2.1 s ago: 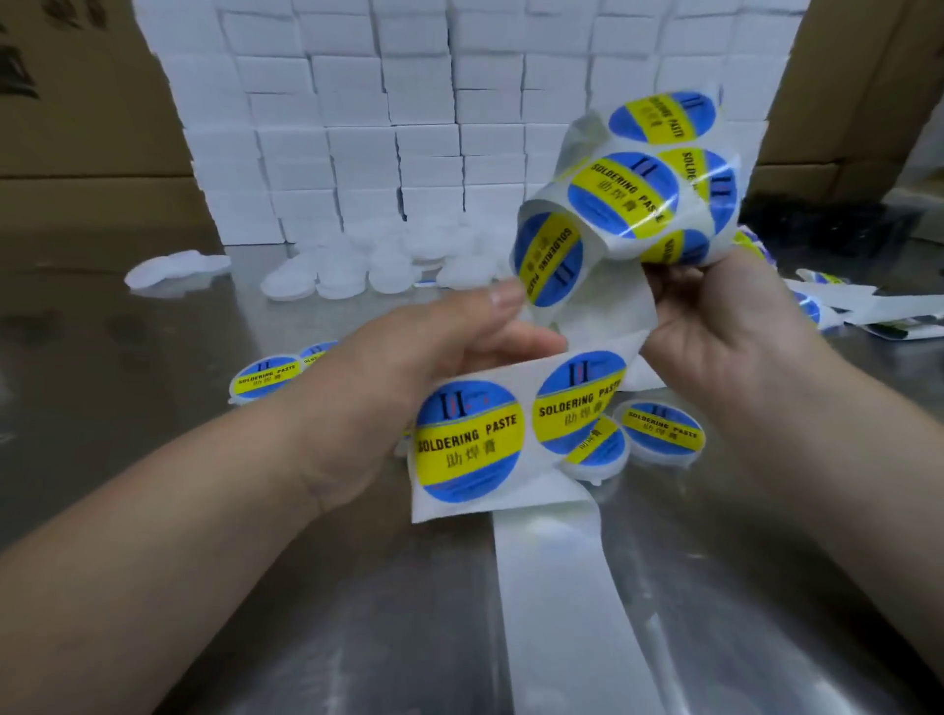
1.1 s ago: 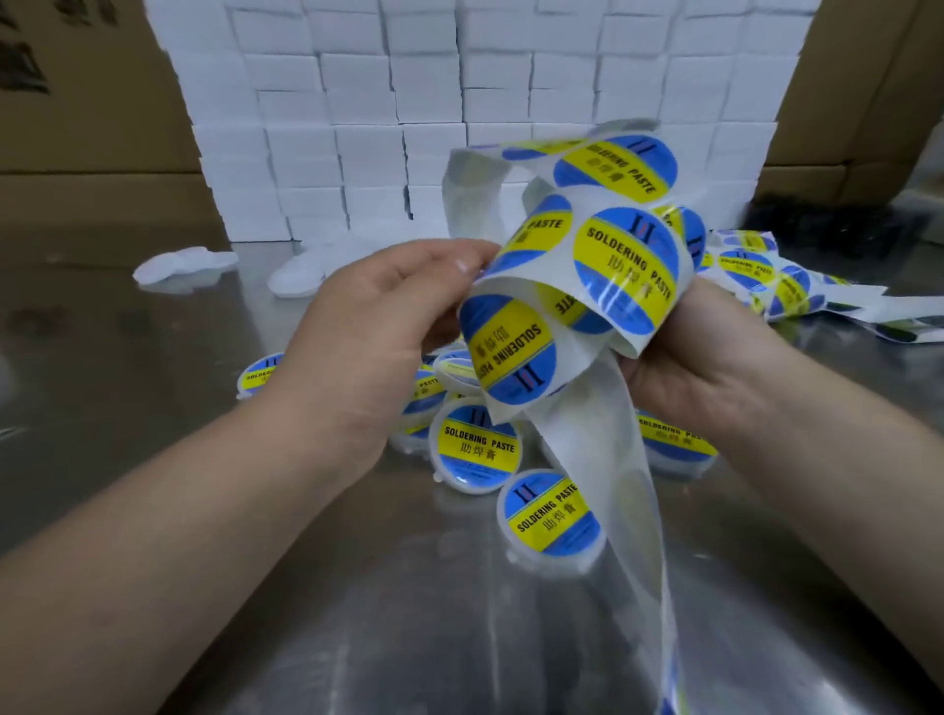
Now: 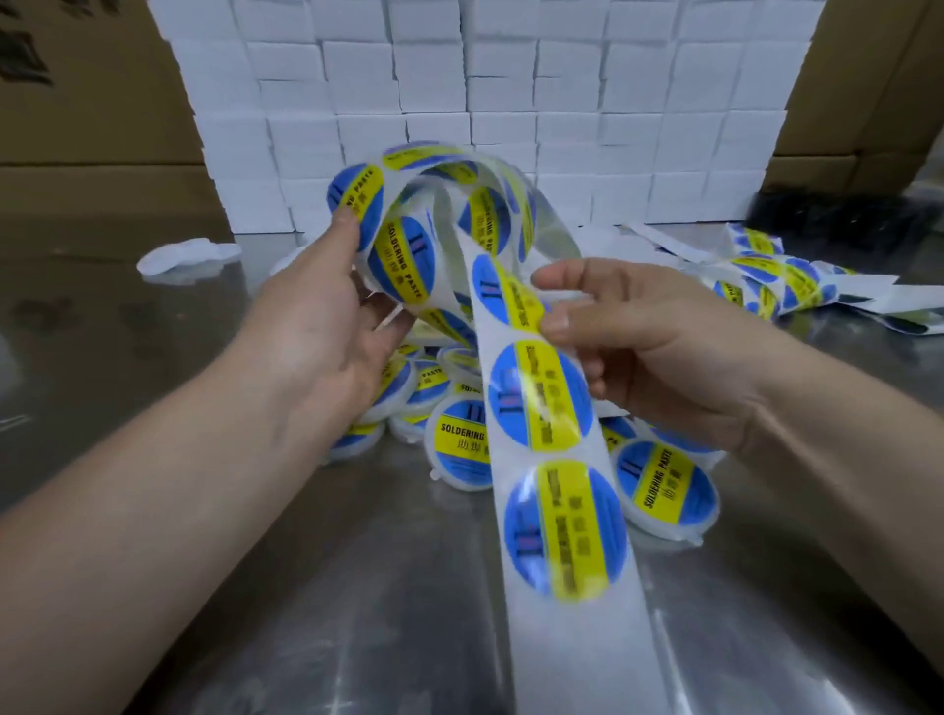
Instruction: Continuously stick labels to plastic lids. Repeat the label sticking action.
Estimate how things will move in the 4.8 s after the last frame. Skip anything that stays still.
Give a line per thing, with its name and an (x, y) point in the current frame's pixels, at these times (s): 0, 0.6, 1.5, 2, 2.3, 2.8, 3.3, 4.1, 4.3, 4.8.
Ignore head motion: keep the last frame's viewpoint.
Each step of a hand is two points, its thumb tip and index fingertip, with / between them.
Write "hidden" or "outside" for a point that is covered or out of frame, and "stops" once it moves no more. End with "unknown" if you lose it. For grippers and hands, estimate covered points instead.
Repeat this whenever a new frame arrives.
long white backing strip with round labels: (509, 310) (600, 360) (555, 360) (566, 403) (540, 366) (606, 366) (607, 367) (587, 345) (586, 352) (572, 370)
round blue and yellow label: hidden hidden hidden hidden hidden (602, 240) (602, 245) (580, 258) (580, 257) (559, 267)
left hand: (362, 203)/(401, 210) (583, 382)/(561, 320) (464, 254)/(465, 191) (496, 309)/(509, 289) (467, 257)/(442, 200) (464, 319)/(490, 293) (502, 355)/(491, 341) (359, 272)/(351, 269) (350, 253)/(347, 248) (323, 103)/(330, 95)
right hand: (524, 345)/(526, 284) (598, 222)/(610, 234) (531, 312)/(508, 306) (492, 321)/(489, 342) (547, 343)/(526, 333) (593, 281)/(589, 294) (603, 286)/(607, 299) (582, 290)/(564, 287) (580, 294)/(563, 293) (567, 303)/(535, 292)

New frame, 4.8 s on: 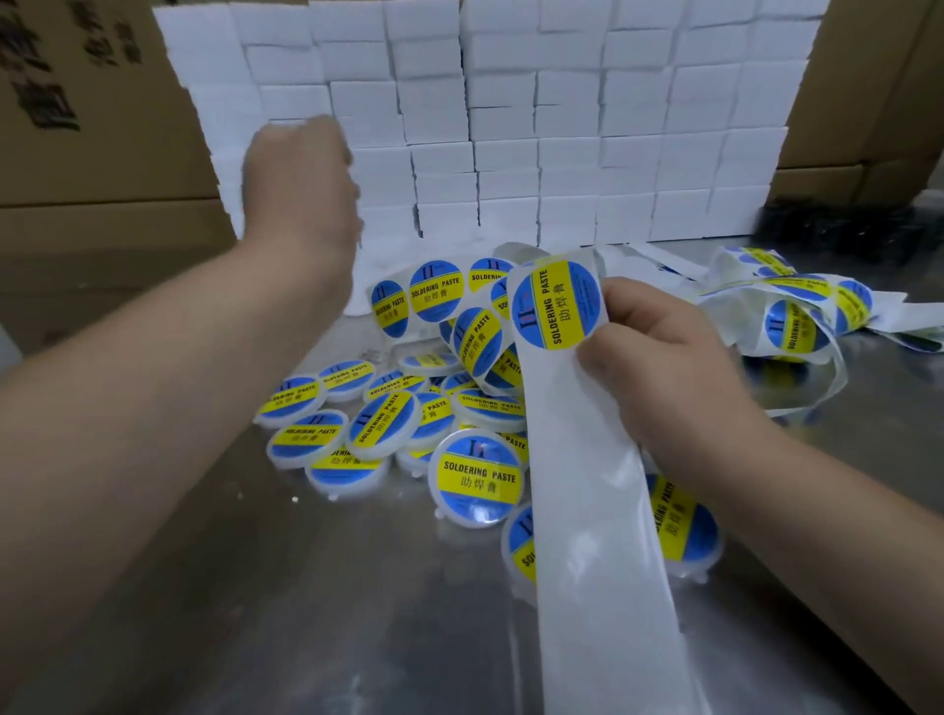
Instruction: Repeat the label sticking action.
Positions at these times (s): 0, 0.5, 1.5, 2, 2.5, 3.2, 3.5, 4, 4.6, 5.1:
long white backing strip with round labels: (572, 405) (551, 415) (551, 423) (567, 405) (562, 411) (569, 418) (587, 419) (556, 439) (561, 447) (560, 448)
round white plastic lid: hidden (489, 343) (465, 359) (438, 337) (407, 312) (425, 307) (405, 305) (459, 324) (474, 344) (475, 347)
round blue and yellow label: (556, 305) (535, 303) (517, 324) (423, 253) (502, 299) (519, 299) (542, 286) (489, 340) (486, 347) (484, 350)
left hand: (329, 154)/(335, 146) (527, 331)/(525, 295) (509, 341)/(506, 326) (374, 237)/(387, 300) (465, 266)/(459, 285) (471, 308)/(454, 261) (398, 247)/(429, 241) (442, 253)/(486, 249) (506, 326)/(518, 269) (517, 336)/(523, 277)
right hand: (565, 339)/(534, 329) (529, 334)/(510, 346) (531, 358)/(507, 373) (579, 324)/(605, 191) (561, 348)/(526, 377) (534, 318)/(530, 351) (564, 296)/(566, 334) (512, 351)/(502, 360) (509, 354)/(497, 377) (505, 356)/(493, 372)

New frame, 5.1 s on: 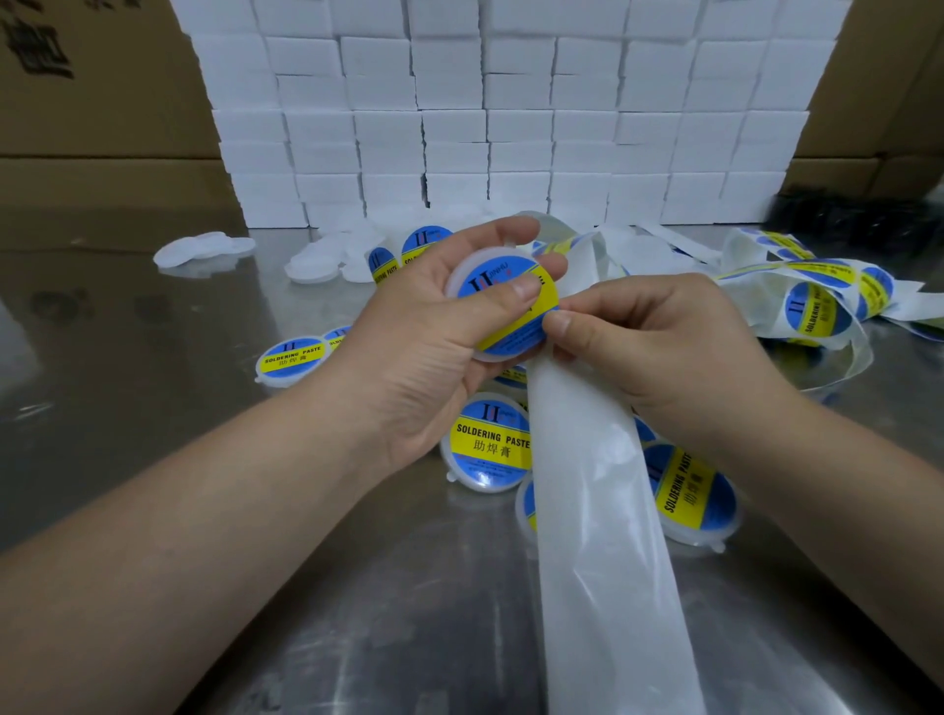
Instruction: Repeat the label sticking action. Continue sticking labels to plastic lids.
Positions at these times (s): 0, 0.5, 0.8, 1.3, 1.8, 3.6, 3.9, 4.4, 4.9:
long white backing strip with round labels: (583, 410) (582, 412) (583, 412) (588, 415) (578, 432) (596, 410) (578, 384) (593, 371) (563, 365)
round white plastic lid: (499, 301) (500, 303) (500, 304) (507, 289) (521, 321) (531, 400) stops
round blue and yellow label: (507, 305) (505, 307) (505, 309) (507, 293) (521, 319) (533, 397) stops
left hand: (545, 289)/(552, 230) (547, 286)/(555, 228) (543, 290)/(558, 235) (546, 286)/(577, 198) (538, 254)/(569, 229) (384, 278)/(376, 290) (362, 218)/(364, 225) (527, 190)/(553, 215) (526, 250)/(537, 234)
right hand: (527, 315)/(518, 326) (525, 317)/(520, 339) (525, 316)/(529, 343) (520, 308)/(570, 361) (528, 325)/(544, 352) (558, 308)/(532, 270) (594, 325)/(528, 260) (598, 295)/(644, 195) (570, 347)/(557, 185)

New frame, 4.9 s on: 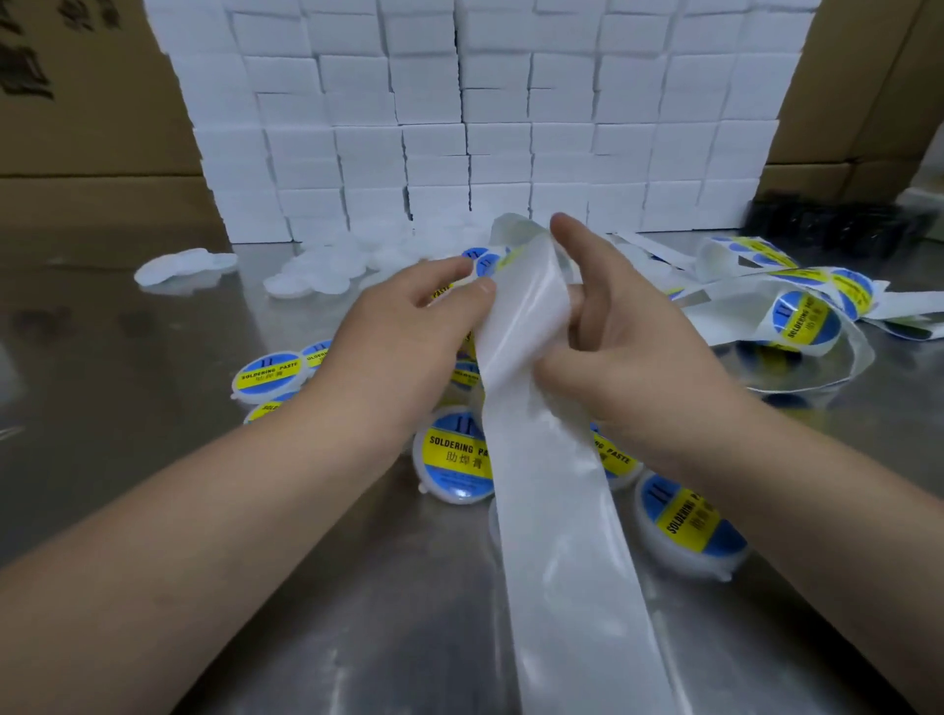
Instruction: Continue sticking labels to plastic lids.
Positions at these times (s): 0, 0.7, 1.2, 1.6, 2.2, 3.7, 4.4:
long white backing strip with round labels: (531, 376) (544, 383) (539, 403) (555, 405) (574, 388) (539, 414) (539, 418)
round white plastic lid: hidden (480, 327) (479, 333) (476, 336) hidden (415, 272) (474, 306)
round blue and yellow label: hidden (535, 293) (520, 300) (517, 306) (481, 263) (482, 330) (484, 316)
left hand: (492, 265)/(502, 249) (530, 315)/(547, 305) (530, 320)/(524, 278) (544, 319)/(539, 313) (451, 242)/(466, 279) (396, 228)/(427, 210) (489, 280)/(517, 243)
right hand: (535, 360)/(520, 201) (542, 312)/(572, 220) (526, 312)/(535, 250) (552, 329)/(511, 258) (598, 303)/(577, 237) (500, 327)/(497, 354) (502, 315)/(496, 362)

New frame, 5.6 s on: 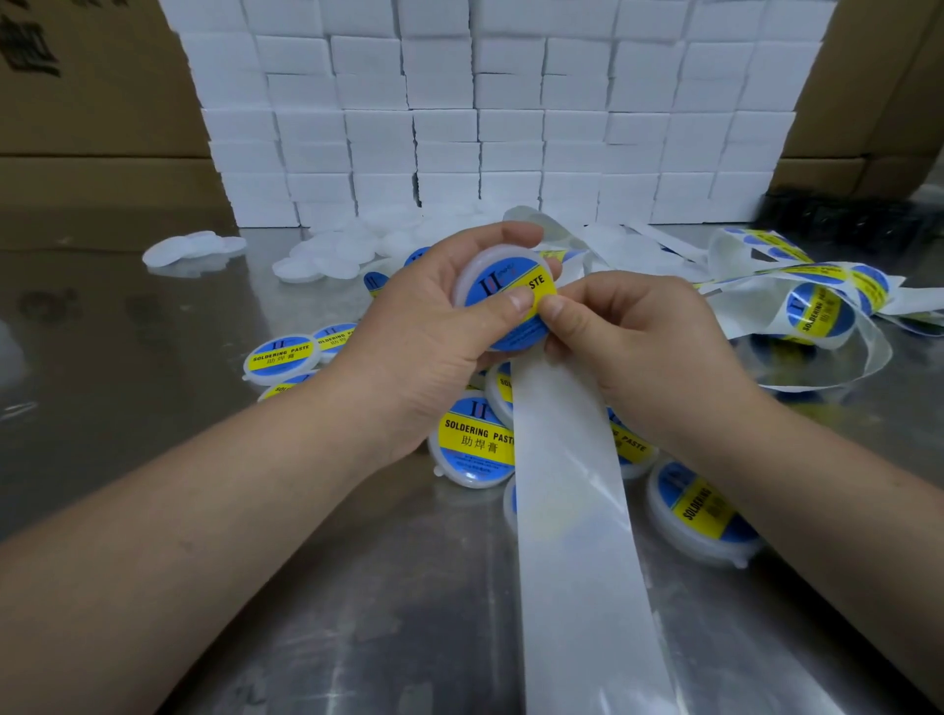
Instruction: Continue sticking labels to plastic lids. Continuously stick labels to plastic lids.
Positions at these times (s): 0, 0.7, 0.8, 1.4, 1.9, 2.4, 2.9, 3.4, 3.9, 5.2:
long white backing strip with round labels: (561, 410) (554, 410) (555, 410) (561, 412) (565, 417) (553, 398) (568, 397) (568, 368) (561, 375) (575, 372)
round white plastic lid: (501, 295) (507, 299) (508, 299) (511, 295) (519, 305) (477, 320) (524, 370) stops
round blue and yellow label: (510, 302) (510, 306) (511, 306) (513, 298) (519, 304) (480, 318) (527, 366) stops
left hand: (535, 290)/(553, 239) (541, 294)/(567, 244) (542, 293)/(570, 242) (550, 292)/(583, 238) (530, 256)/(545, 249) (470, 256)/(508, 281) (447, 278)/(446, 243) (379, 215)/(383, 197) (380, 262)/(375, 242) (554, 283)/(574, 275)
right hand: (529, 292)/(531, 340) (525, 295)/(537, 349) (527, 293)/(540, 348) (520, 288)/(556, 353) (530, 295)/(536, 324) (550, 273)/(539, 332) (548, 298)/(555, 254) (587, 315)/(537, 274) (566, 326)/(504, 286) (602, 254)/(617, 276)

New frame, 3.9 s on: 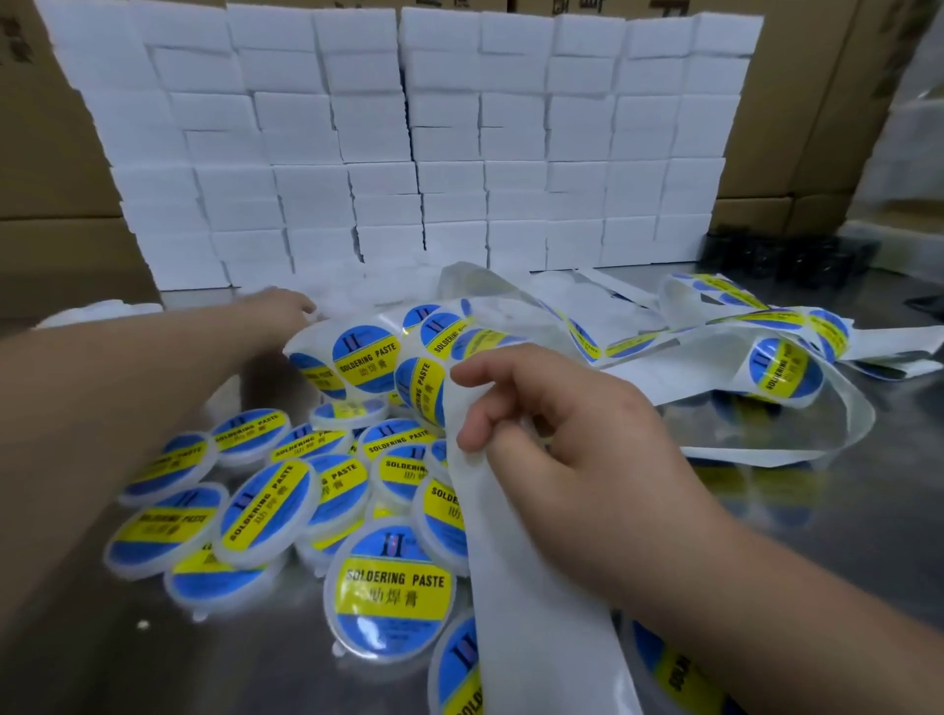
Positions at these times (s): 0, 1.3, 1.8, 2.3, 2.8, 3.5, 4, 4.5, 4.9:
long white backing strip with round labels: (494, 494) (517, 474) (553, 489) (530, 519) (528, 529) (529, 521) (546, 480) (535, 509) (536, 498)
round blue and yellow label: hidden (503, 353) (516, 361) (455, 386) (439, 408) (434, 392) (417, 365) (477, 366) (483, 342)
left hand: (317, 323)/(311, 301) (480, 374)/(504, 361) (470, 422)/(481, 412) (462, 425)/(449, 374) (486, 436)/(449, 376) (446, 359)/(456, 407) (404, 324)/(410, 378) (447, 379)/(377, 427) (388, 380)/(330, 379)
right hand: (498, 426)/(416, 385) (539, 328)/(558, 353) (527, 392)/(479, 358) (479, 415)/(431, 360) (474, 426)/(460, 397) (483, 399)/(467, 392) (549, 366)/(530, 238) (522, 333)/(478, 408) (511, 332)/(503, 397)

